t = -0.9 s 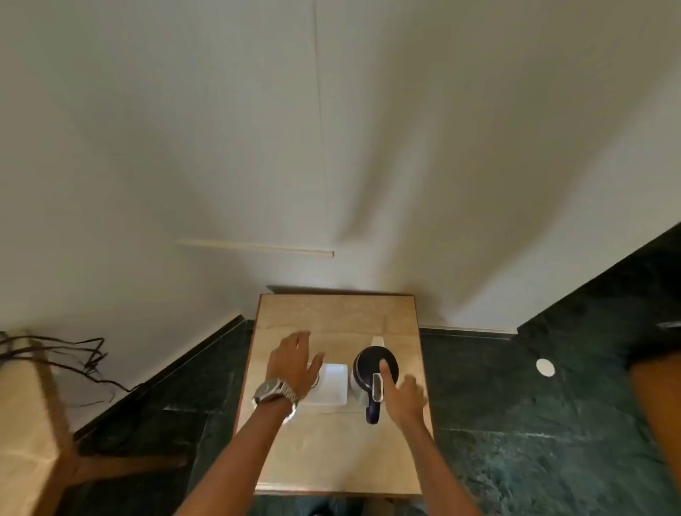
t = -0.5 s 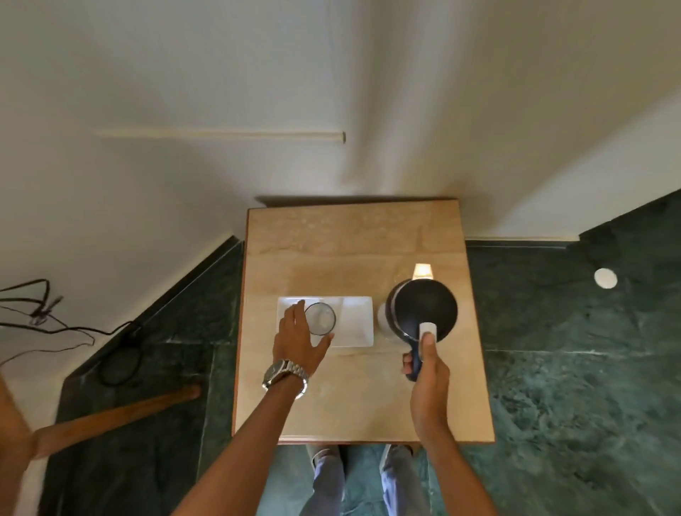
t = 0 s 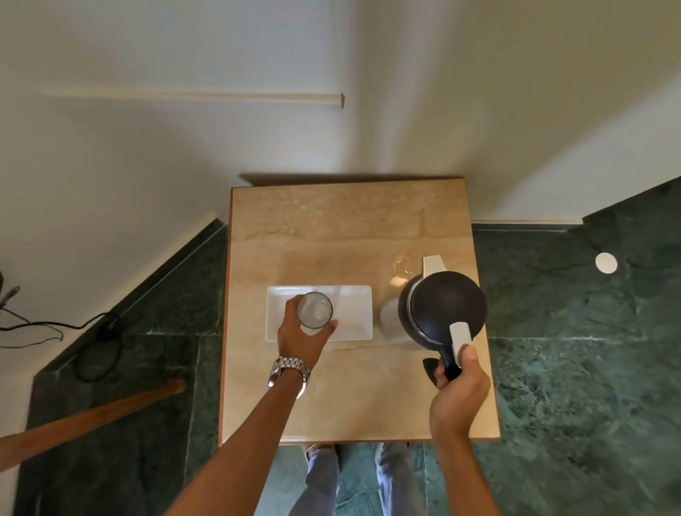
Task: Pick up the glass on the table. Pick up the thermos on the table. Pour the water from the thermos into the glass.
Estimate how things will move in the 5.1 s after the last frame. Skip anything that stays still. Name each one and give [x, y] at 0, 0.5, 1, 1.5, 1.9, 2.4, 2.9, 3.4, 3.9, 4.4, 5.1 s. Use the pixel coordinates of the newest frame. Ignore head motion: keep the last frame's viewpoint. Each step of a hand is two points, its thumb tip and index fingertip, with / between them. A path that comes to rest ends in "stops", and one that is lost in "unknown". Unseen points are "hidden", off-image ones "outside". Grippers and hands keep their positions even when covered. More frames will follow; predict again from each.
clear drinking glass: [314, 312] [333, 324] [328, 454] outside outside outside outside outside outside outside outside
steel thermos with black lid: [432, 313] [464, 376] hidden hidden hidden hidden hidden hidden hidden hidden hidden
left hand: [338, 321]/[309, 298] [357, 349]/[325, 301] outside/[331, 380] outside/[231, 479] outside/[189, 485] outside/[200, 489] outside/[212, 504] outside/[221, 513] outside/[209, 505] outside/[206, 497] outside/[200, 492]
right hand: [464, 348]/[446, 352] [530, 402]/[514, 445] unknown

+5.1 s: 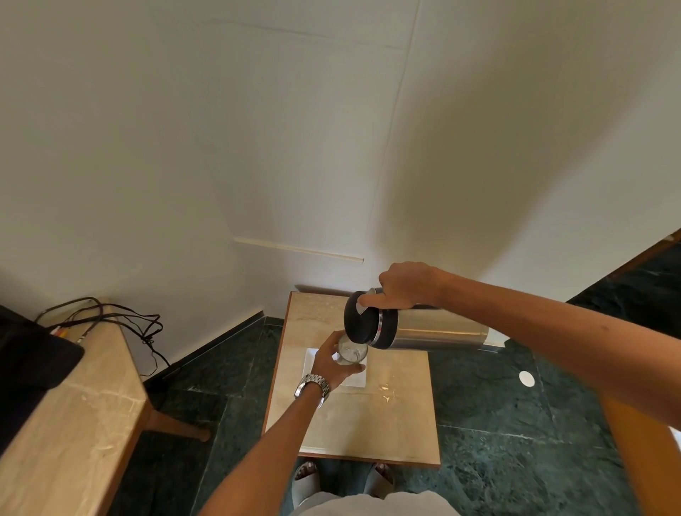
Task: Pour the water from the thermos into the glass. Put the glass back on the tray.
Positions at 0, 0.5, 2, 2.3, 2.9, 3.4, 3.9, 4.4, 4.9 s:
clear drinking glass: [351, 349] [350, 351] [354, 356] [355, 355] [355, 351] [355, 333] [340, 352] [334, 360] [333, 354]
steel thermos with black lid: [416, 326] [416, 330] [424, 337] [424, 336] [422, 339] [420, 340] [409, 341] [398, 349] [391, 342]
left hand: [366, 366]/[347, 335] [366, 368]/[347, 337] [371, 375]/[352, 342] [371, 373]/[352, 340] [372, 367]/[354, 337] [373, 348]/[354, 322] [355, 364]/[338, 344] [348, 369]/[333, 352] [345, 364]/[333, 346]
right hand: [358, 298]/[394, 299] [360, 302]/[393, 300] [365, 307]/[400, 306] [364, 307]/[400, 306] [380, 302]/[415, 313] [449, 302]/[435, 325] [437, 349]/[420, 359] [419, 364]/[408, 367] [412, 350]/[394, 360]

